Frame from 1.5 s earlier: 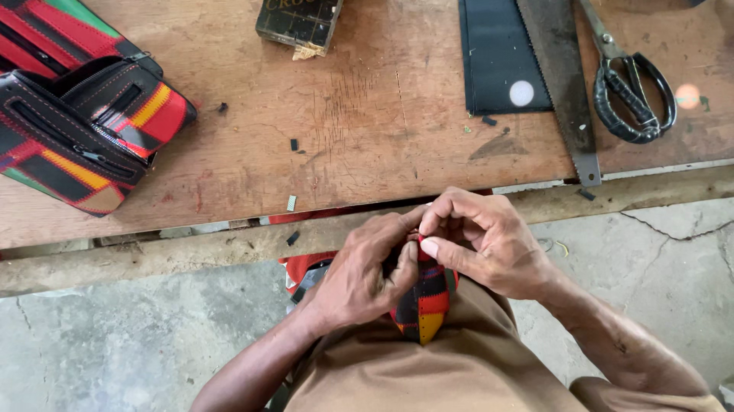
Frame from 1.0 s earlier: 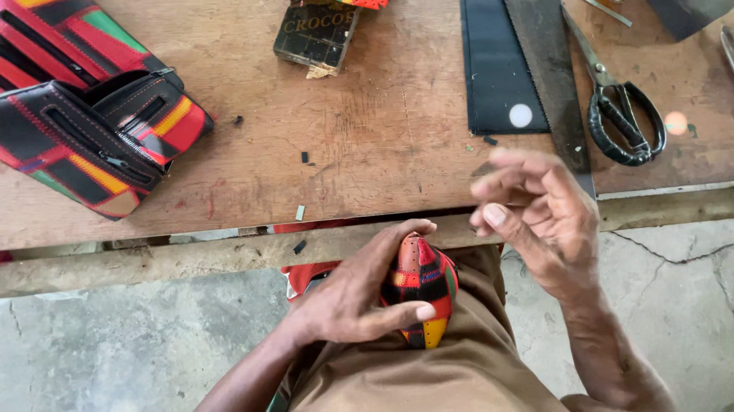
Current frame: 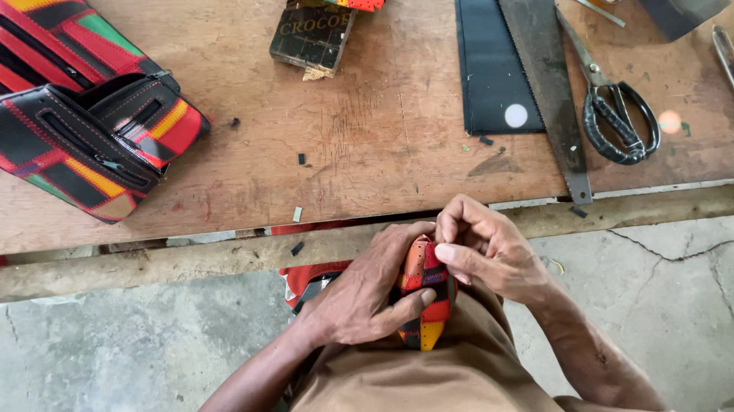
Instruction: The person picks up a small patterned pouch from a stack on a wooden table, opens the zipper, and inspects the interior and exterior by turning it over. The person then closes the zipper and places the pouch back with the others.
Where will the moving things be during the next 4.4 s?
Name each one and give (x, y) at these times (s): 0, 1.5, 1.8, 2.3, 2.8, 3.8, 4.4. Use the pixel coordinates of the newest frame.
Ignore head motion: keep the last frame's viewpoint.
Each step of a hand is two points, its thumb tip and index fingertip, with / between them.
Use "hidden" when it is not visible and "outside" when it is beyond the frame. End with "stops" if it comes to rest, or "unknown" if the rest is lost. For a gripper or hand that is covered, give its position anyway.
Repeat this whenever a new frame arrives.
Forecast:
small patchwork zipper pouch: (424, 292) (364, 206) (364, 209) (378, 210) (380, 203) (373, 207) (385, 208)
left hand: (430, 299)/(431, 225) (376, 232)/(371, 189) (368, 250)/(338, 158) (390, 268)/(385, 241) (391, 259)/(377, 238) (388, 266)/(374, 246) (398, 278)/(382, 264)
right hand: (442, 252)/(452, 245) (401, 235)/(397, 199) (406, 245)/(401, 220) (419, 261)/(414, 235) (414, 259)/(411, 232) (421, 250)/(414, 236) (421, 272)/(422, 251)

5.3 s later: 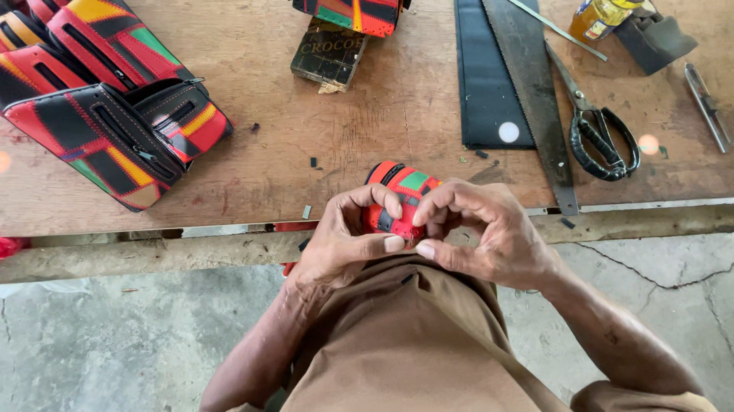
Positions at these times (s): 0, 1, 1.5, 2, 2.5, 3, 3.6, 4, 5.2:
small patchwork zipper pouch: (399, 201) (395, 197) (384, 187) (390, 191) (382, 197) (375, 180) (354, 177) (373, 186) (380, 189)
left hand: (401, 245)/(396, 212) (397, 245)/(382, 224) (400, 245)/(382, 229) (399, 249)/(380, 230) (370, 227)/(379, 197) (381, 234)/(369, 214) (379, 228)/(358, 218) (401, 272)/(408, 218) (364, 235)/(363, 198)
right hand: (425, 251)/(424, 224) (421, 241)/(424, 227) (410, 239)/(419, 226) (410, 241)/(420, 234) (399, 248)/(405, 207) (399, 233)/(413, 203) (399, 222)/(405, 200) (438, 194)/(402, 156) (396, 229)/(388, 207)

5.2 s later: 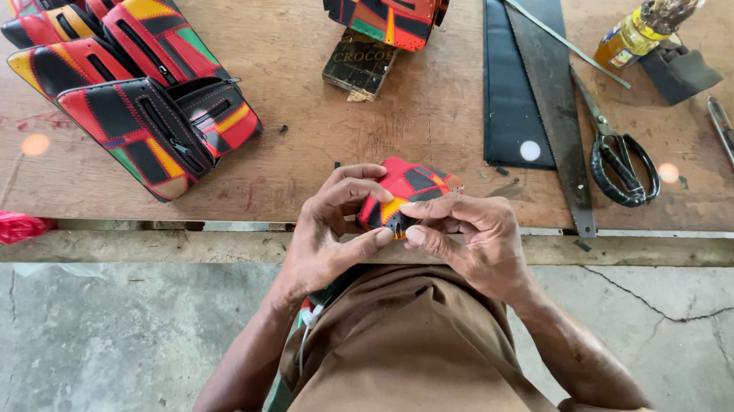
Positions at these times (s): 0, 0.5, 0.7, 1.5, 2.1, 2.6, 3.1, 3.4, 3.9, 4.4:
small patchwork zipper pouch: (404, 195) (406, 193) (407, 193) (417, 196) (415, 194) (411, 189) (409, 188) (411, 187) (419, 184) (404, 189)
left hand: (387, 238)/(387, 202) (391, 240)/(386, 205) (394, 243)/(385, 202) (388, 238)/(392, 213) (398, 230)/(403, 206) (397, 231)/(412, 185) (394, 218)/(406, 177) (399, 214)/(398, 173) (399, 214)/(386, 163) (407, 227)/(402, 182)
right hand: (417, 235)/(410, 213) (416, 235)/(409, 221) (416, 238)/(413, 226) (413, 240)/(407, 228) (419, 234)/(412, 222) (422, 225)/(416, 205) (418, 210)/(413, 198) (419, 206)/(413, 196) (435, 215)/(429, 196) (428, 224)/(429, 204)

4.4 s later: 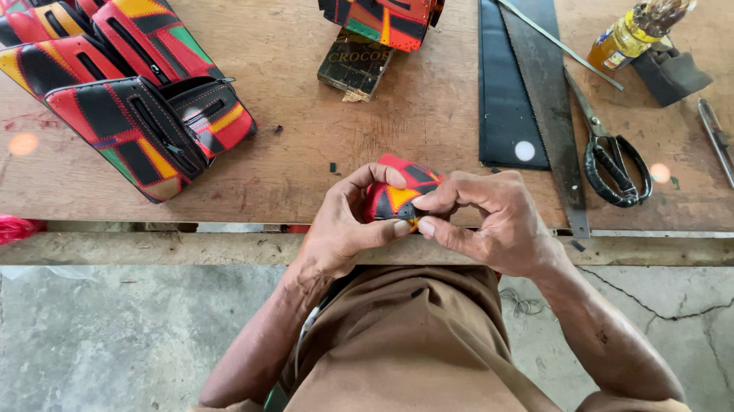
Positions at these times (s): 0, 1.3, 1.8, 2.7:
left hand: (404, 230)/(400, 184) (391, 241)/(385, 201) (382, 239)/(387, 195) (401, 239)/(403, 167)
right hand: (426, 227)/(427, 207) (425, 237)/(421, 221) (411, 242)/(415, 210) (446, 212)/(446, 177)

